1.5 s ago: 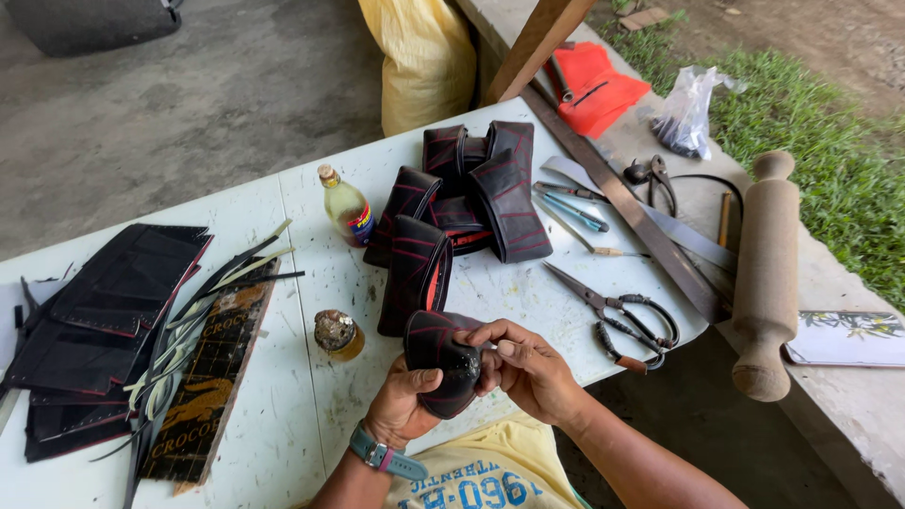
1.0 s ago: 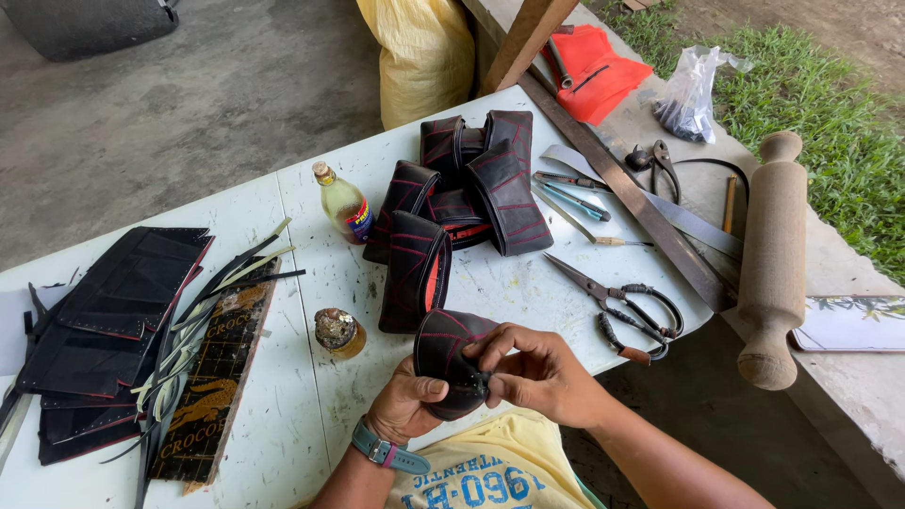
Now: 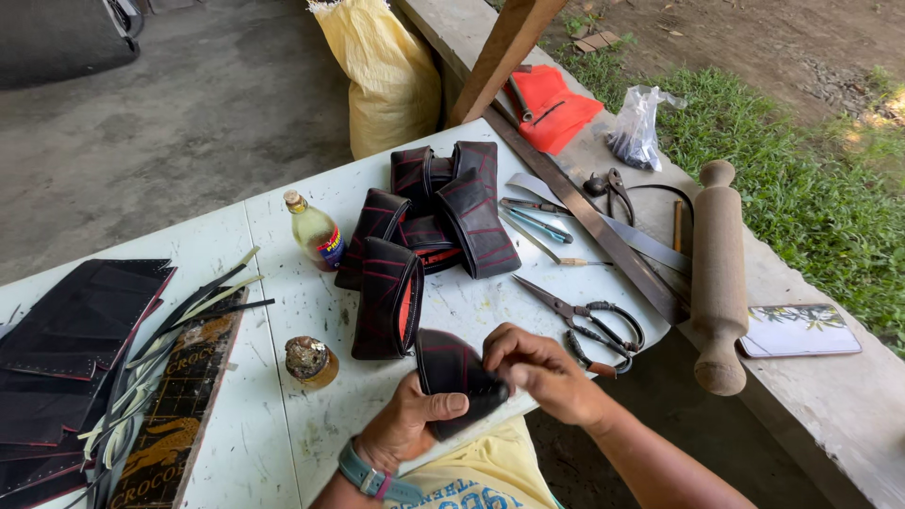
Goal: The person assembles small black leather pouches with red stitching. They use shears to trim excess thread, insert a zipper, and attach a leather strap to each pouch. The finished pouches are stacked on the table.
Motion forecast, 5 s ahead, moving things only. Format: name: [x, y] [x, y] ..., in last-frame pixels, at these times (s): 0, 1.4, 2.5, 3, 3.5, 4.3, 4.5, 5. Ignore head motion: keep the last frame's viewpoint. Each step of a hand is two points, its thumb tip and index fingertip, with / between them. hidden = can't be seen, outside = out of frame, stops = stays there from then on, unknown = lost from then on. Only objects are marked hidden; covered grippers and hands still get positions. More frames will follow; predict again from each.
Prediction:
black leather pouch with red stitching: [455, 379] [462, 345] [443, 332] [442, 330] [456, 330] stops
black leather strip: hidden hidden hidden [738, 135] [575, 360] [544, 361] stops
black leather pouch with red stitching: [477, 165] [477, 165] [499, 177] [507, 184] stops
left hand: [464, 398]/[476, 370] [464, 368]/[460, 357] [440, 357]/[433, 333] [421, 336]/[416, 316] [442, 337]/[438, 315] [435, 346]/[460, 330] stops
right hand: [510, 375]/[491, 371] [554, 252]/[538, 236] [550, 199]/[548, 192] [828, 184]/[875, 132] [526, 338]/[526, 334] [496, 350]/[505, 330] [499, 345]/[508, 332] [494, 350]/[508, 337]

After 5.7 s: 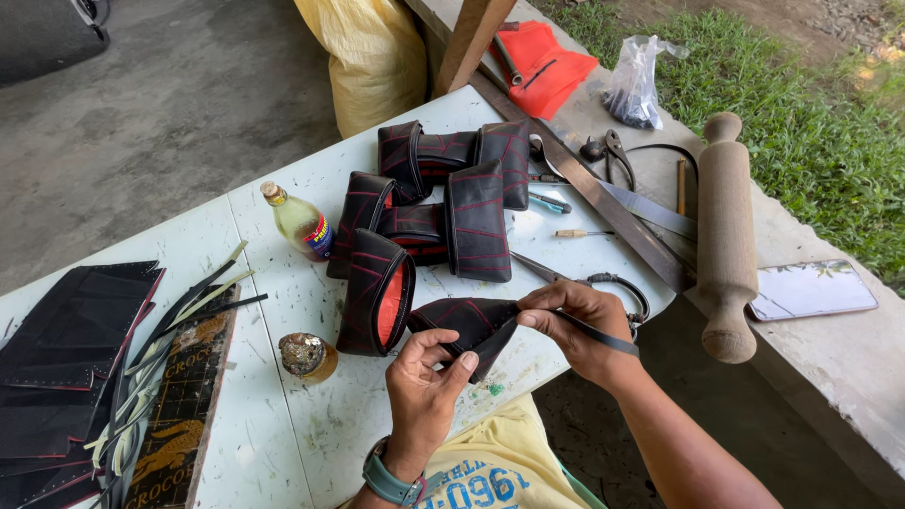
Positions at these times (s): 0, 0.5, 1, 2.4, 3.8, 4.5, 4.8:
black leather pouch with red stitching: [467, 329] [470, 334] [463, 342] [459, 345] [456, 349] [454, 381] [455, 380]
black leather strip: [587, 329] [587, 324] [571, 331] [511, 372] [516, 374] [563, 342] [564, 341]
left hand: [471, 356]/[458, 335] [473, 361]/[458, 348] [484, 359]/[453, 327] [428, 417]/[439, 343] [433, 416]/[425, 356] [426, 455]/[430, 361] [429, 457]/[431, 367]
right hand: [523, 320]/[529, 314] [522, 319]/[531, 317] [509, 335]/[515, 331] [458, 385]/[450, 387] [453, 382]/[478, 375] [496, 366]/[509, 354] [495, 362]/[508, 355]

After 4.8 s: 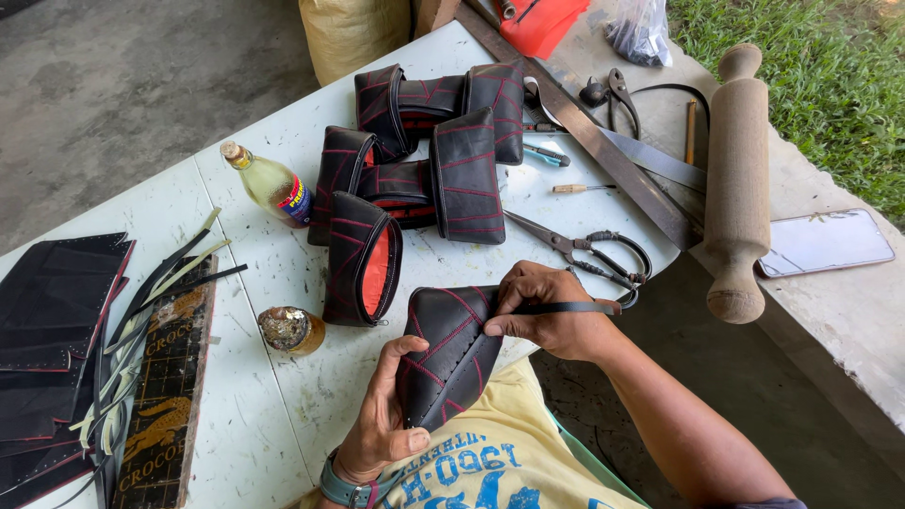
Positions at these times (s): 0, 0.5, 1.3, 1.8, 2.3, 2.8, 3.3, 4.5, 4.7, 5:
black leather pouch with red stitching: [447, 353] [450, 355] [468, 371] [472, 375] [456, 327] [442, 353] [443, 361] [432, 363] stops
black leather strip: [561, 307] [570, 306] [543, 270] [540, 274] [520, 321] [511, 342] [476, 327] [475, 330] hidden hidden
left hand: [422, 435]/[422, 340] [422, 448]/[418, 330] [482, 365]/[463, 306] [485, 373]/[472, 310] [500, 378]/[477, 336] [469, 403]/[435, 385] [465, 412]/[430, 397] [451, 412]/[421, 399] stops
right hand: [488, 332]/[502, 324] [497, 326]/[507, 317] [519, 301]/[515, 289] [521, 299]/[518, 294] [485, 367]/[496, 355] [505, 359]/[512, 350] [487, 328]/[488, 324] [478, 339]/[489, 336] stops

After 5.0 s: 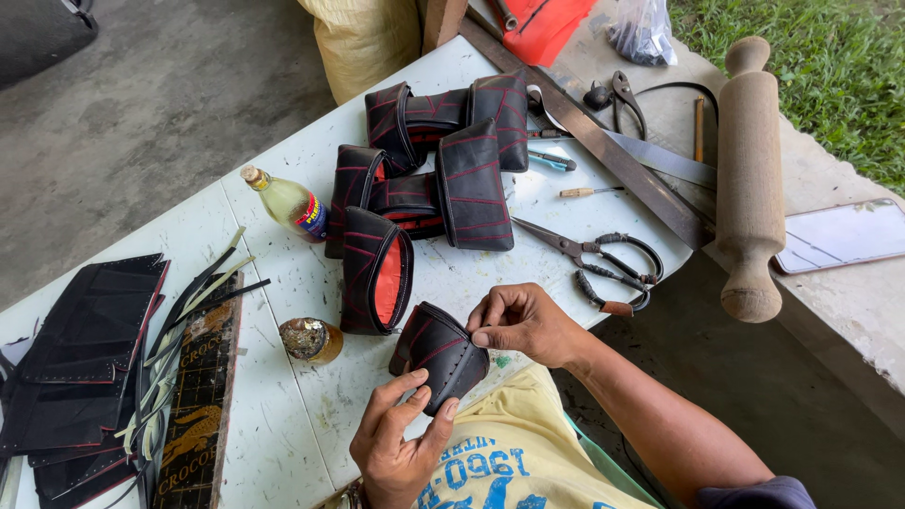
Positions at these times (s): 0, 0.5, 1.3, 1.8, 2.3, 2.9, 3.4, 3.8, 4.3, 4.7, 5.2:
black leather pouch with red stitching: [440, 356] [445, 356] [485, 403] [487, 409] [454, 416] [468, 340] [497, 322] [527, 328] [530, 333] stops
large metal shears: [587, 253] [587, 253] [587, 253] [587, 253] [581, 252] [569, 257] [618, 302] [630, 325] stops
left hand: [455, 401]/[425, 394] [463, 404]/[431, 393] [499, 466]/[503, 361] [500, 448]/[476, 356] [465, 442]/[463, 389] [480, 362]/[484, 348] [490, 331]/[500, 315] [519, 327]/[530, 315] stops
right hand: [480, 340]/[498, 334] [466, 367]/[443, 296] [500, 403]/[470, 338] [491, 382]/[498, 364] [619, 275]/[609, 243] [556, 325]/[557, 287] [602, 339]/[630, 310] [644, 345]/[656, 311] [644, 345]/[650, 303] [642, 345]/[655, 309] [640, 342]/[658, 316]

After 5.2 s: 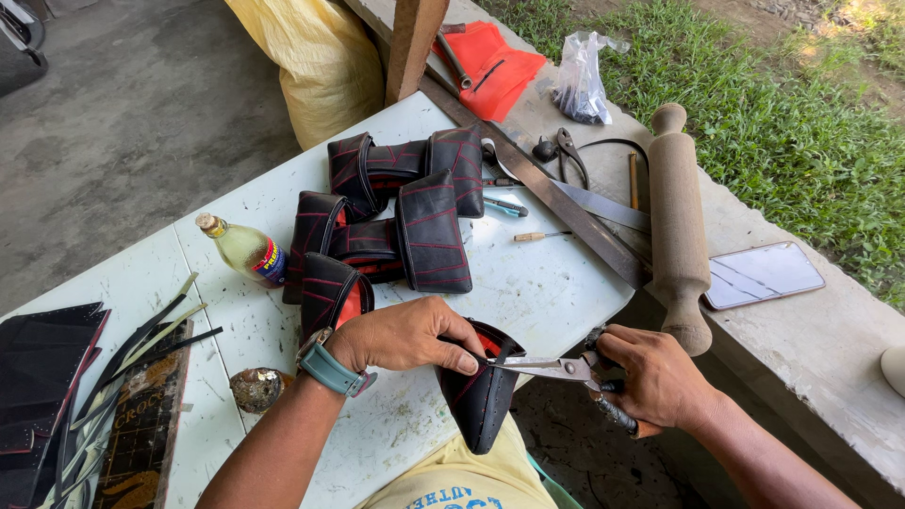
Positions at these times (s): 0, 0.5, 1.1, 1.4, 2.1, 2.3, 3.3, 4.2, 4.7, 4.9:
black leather pouch with red stitching: [481, 383] [511, 463] [419, 449] [409, 370] [373, 359] [367, 358] [382, 348] [364, 369] [392, 348] [392, 372]
large metal shears: [577, 370] [567, 320] [550, 299] stops
left hand: [475, 373]/[483, 364] [479, 463]/[490, 453] [333, 457]/[374, 431] [372, 379]/[398, 347] [420, 373]/[426, 346] [414, 368]/[418, 336] [360, 329]/[426, 298] [446, 428]/[435, 367] [387, 368]/[379, 338] [423, 400]/[418, 379]
right hand: [592, 385]/[608, 359] [588, 358]/[594, 333] [553, 405]/[521, 391] [485, 368]/[447, 304] [420, 319]/[390, 309] [408, 326]/[384, 318] [387, 352]/[383, 297] [426, 409]/[386, 303] [404, 394]/[403, 318] [433, 393]/[404, 339]

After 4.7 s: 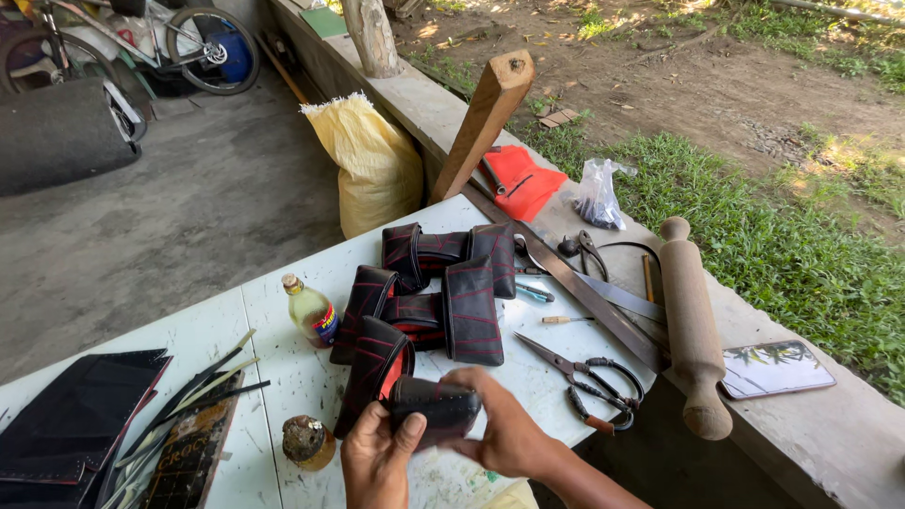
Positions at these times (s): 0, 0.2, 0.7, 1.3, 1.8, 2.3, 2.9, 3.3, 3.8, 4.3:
black leather pouch with red stitching: [431, 410] [425, 438] [415, 432] [418, 426] [419, 440] [419, 442] [413, 427] [416, 424] [424, 420] [418, 438]
left hand: [425, 429]/[417, 401] [454, 467]/[448, 446] [464, 482]/[456, 465] [425, 437]/[432, 395] [460, 489]/[458, 420] [452, 495]/[457, 423] [450, 456]/[452, 415] [437, 417]/[461, 403] [415, 400]/[459, 383] [438, 441]/[437, 438]
right hand: [442, 454]/[443, 381] [474, 448]/[448, 397] [458, 475]/[452, 466] [460, 425]/[443, 378] [489, 391]/[444, 401] [484, 403]/[445, 419] [462, 393]/[436, 397] [455, 400]/[431, 384] [440, 408]/[428, 369] [441, 408]/[443, 382]

